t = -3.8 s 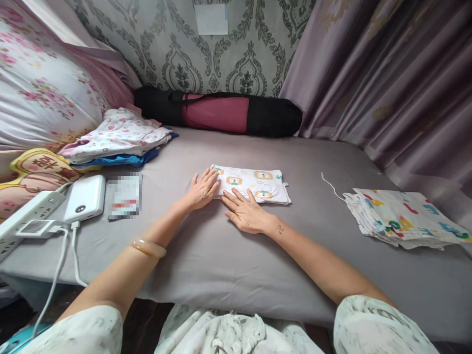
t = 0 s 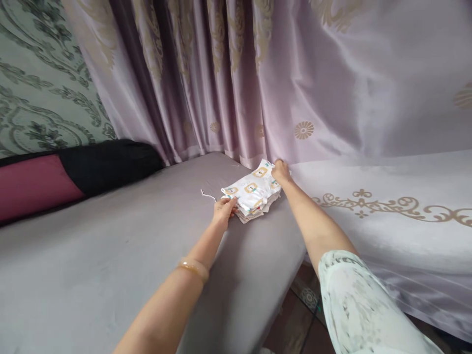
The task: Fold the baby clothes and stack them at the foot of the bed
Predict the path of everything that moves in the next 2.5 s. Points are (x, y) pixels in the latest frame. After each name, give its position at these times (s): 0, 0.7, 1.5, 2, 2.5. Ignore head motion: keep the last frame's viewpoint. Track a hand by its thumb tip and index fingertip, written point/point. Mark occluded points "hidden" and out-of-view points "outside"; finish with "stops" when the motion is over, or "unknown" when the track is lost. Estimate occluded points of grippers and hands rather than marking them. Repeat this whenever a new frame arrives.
left hand: (240, 196)/(235, 203) (242, 204)/(236, 208) (154, 238)/(155, 239) outside outside
right hand: (277, 170)/(274, 166) (268, 178)/(268, 179) (225, 198)/(224, 190) unknown

